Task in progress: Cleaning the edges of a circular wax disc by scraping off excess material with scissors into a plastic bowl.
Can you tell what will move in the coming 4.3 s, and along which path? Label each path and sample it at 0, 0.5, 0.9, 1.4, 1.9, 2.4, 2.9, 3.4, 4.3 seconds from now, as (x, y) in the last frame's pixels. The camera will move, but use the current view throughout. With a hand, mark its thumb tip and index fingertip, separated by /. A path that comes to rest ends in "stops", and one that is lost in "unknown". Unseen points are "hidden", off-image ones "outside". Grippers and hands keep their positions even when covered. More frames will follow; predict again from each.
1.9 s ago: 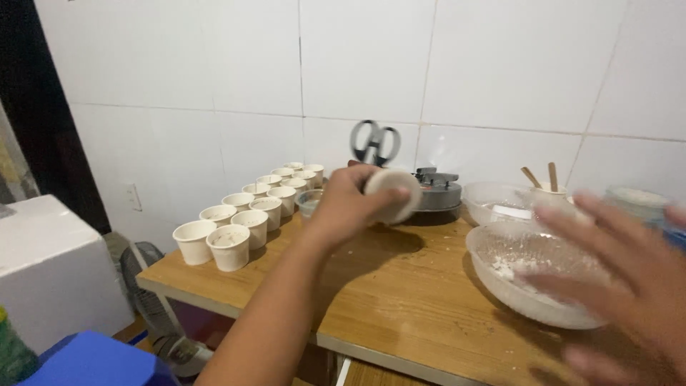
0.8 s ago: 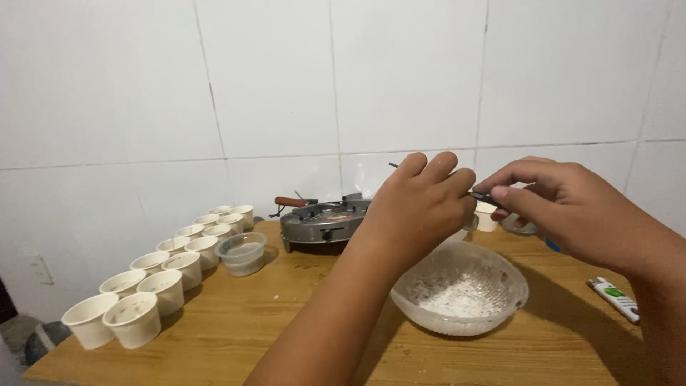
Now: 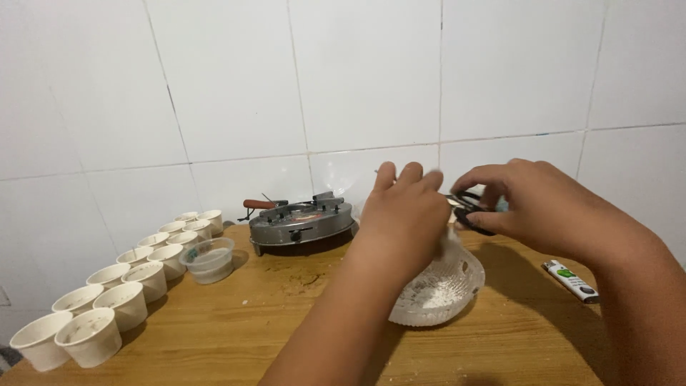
round off-white wax disc: hidden (389, 224) (403, 199) (396, 192) (401, 199) (401, 193) (420, 208) (410, 178) (426, 223)
black-handled scissors: (454, 200) (479, 204) (470, 172) (466, 162) (458, 198) (465, 175) (470, 208) (472, 171) (459, 221)
left hand: (439, 255)/(430, 226) (384, 223)/(367, 218) (411, 193)/(388, 191) (402, 181)/(400, 176) (410, 193)/(402, 182) (410, 193)/(407, 183) (430, 209)/(431, 192) (414, 191)/(411, 174) (433, 240)/(438, 219)
right hand: (474, 220)/(454, 200) (503, 231)/(483, 223) (471, 211)/(470, 193) (480, 188)/(452, 171) (460, 197)/(447, 206) (456, 207)/(445, 224) (470, 224)/(455, 229) (470, 186)/(470, 190) (464, 226)/(480, 240)

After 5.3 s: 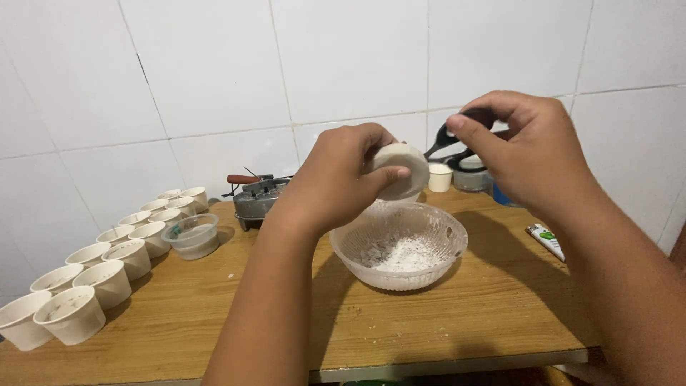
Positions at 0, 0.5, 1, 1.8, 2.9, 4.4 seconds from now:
round off-white wax disc: (399, 172) (384, 168) (382, 167) (425, 184) (314, 134) (403, 192)
black-handled scissors: (437, 152) (449, 146) (439, 151) (456, 153) (284, 104) (452, 144)
left hand: (401, 173)/(394, 170) (375, 176)/(393, 125) (366, 166)/(392, 129) (418, 190)/(426, 166) (312, 136)/(305, 115) (399, 199)/(402, 178)
right hand: (451, 121)/(451, 131) (472, 103)/(467, 115) (465, 108)/(462, 120) (445, 127)/(459, 143) (378, 331)/(319, 314) (457, 114)/(457, 118)

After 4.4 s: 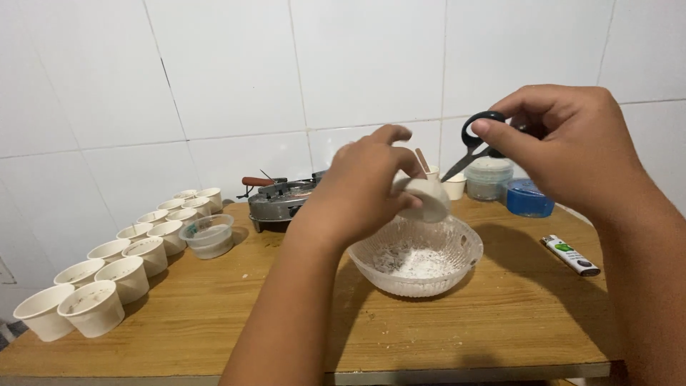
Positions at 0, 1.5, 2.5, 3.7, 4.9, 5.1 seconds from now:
round off-white wax disc: (421, 199) (379, 139) (375, 122) (376, 149) (379, 149) (369, 143)
black-handled scissors: (472, 154) (503, 98) (424, 156) (420, 178) stops
left hand: (417, 206)/(420, 186) (360, 123)/(385, 126) (393, 133)/(356, 93) (391, 152)/(373, 122) (370, 129)/(382, 132) (357, 124)/(373, 129)
right hand: (477, 125)/(478, 129) (526, 91)/(510, 105) (416, 190)/(415, 153) (436, 208)/(405, 181) (426, 210)/(407, 181) (426, 210)/(408, 185)

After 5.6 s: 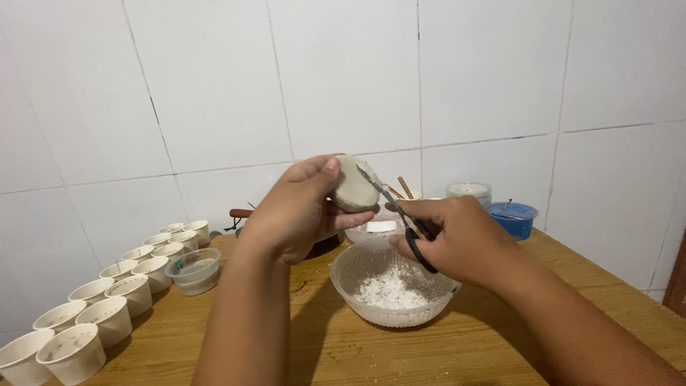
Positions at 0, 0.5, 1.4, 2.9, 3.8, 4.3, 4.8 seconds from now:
round off-white wax disc: (353, 183) (357, 178) (359, 178) (360, 186) (365, 176) (353, 174) (361, 178)
left hand: (340, 162)/(354, 167) (371, 185)/(361, 162) (385, 185)/(368, 164) (360, 198)/(366, 170) (368, 168)/(374, 171) (356, 165)/(364, 172) (365, 168)/(370, 176)
right hand: (396, 241)/(386, 212) (409, 232)/(394, 214) (406, 236)/(390, 220) (400, 239)/(391, 217) (404, 233)/(394, 212) (406, 233)/(394, 217) (399, 238)/(391, 219)

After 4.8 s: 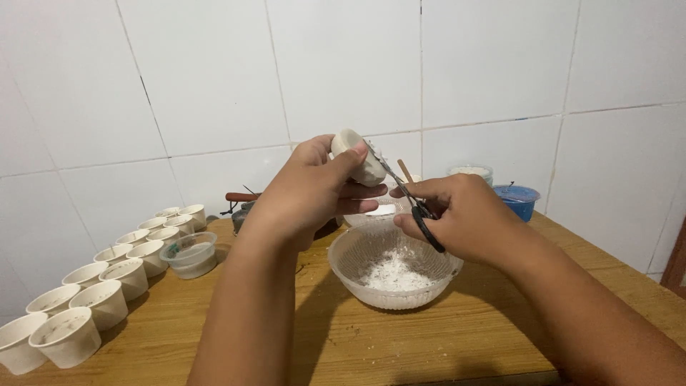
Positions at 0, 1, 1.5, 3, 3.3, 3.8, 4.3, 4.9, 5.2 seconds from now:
left hand: (363, 146)/(368, 155) (357, 144)/(367, 153) (364, 149)/(372, 156) (356, 150)/(364, 160) (350, 149)/(358, 159) (359, 151)/(370, 159) (356, 144)/(369, 166) (343, 133)/(363, 154) (355, 139)/(370, 169)
right hand: (398, 221)/(390, 201) (410, 214)/(395, 202) (401, 218)/(391, 201) (403, 217)/(394, 207) (403, 216)/(394, 205) (398, 218)/(391, 204) (396, 220)/(390, 198) (402, 215)/(395, 198) (395, 223)/(391, 201)

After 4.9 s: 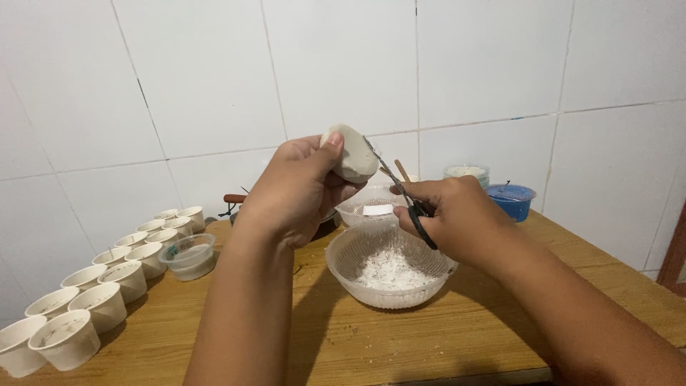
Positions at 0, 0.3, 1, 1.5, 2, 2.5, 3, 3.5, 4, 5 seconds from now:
round off-white wax disc: (349, 153) (358, 162) (362, 165) (356, 160) (356, 160) (355, 156) (363, 162) (370, 167) (363, 159) (348, 162)
left hand: (340, 134)/(360, 155) (351, 140)/(367, 169) (351, 138)/(367, 166) (343, 135)/(360, 157) (341, 132)/(361, 155) (335, 123)/(361, 152) (373, 147)/(374, 170) (379, 146)/(378, 168) (370, 141)/(373, 166) (349, 138)/(354, 173)
right hand: (399, 214)/(393, 198) (393, 223)/(388, 201) (396, 218)/(388, 195) (400, 215)/(390, 200) (402, 214)/(393, 203) (404, 213)/(395, 203) (394, 222)/(384, 201) (385, 221)/(388, 226) (388, 218)/(390, 225) (393, 222)/(417, 236)

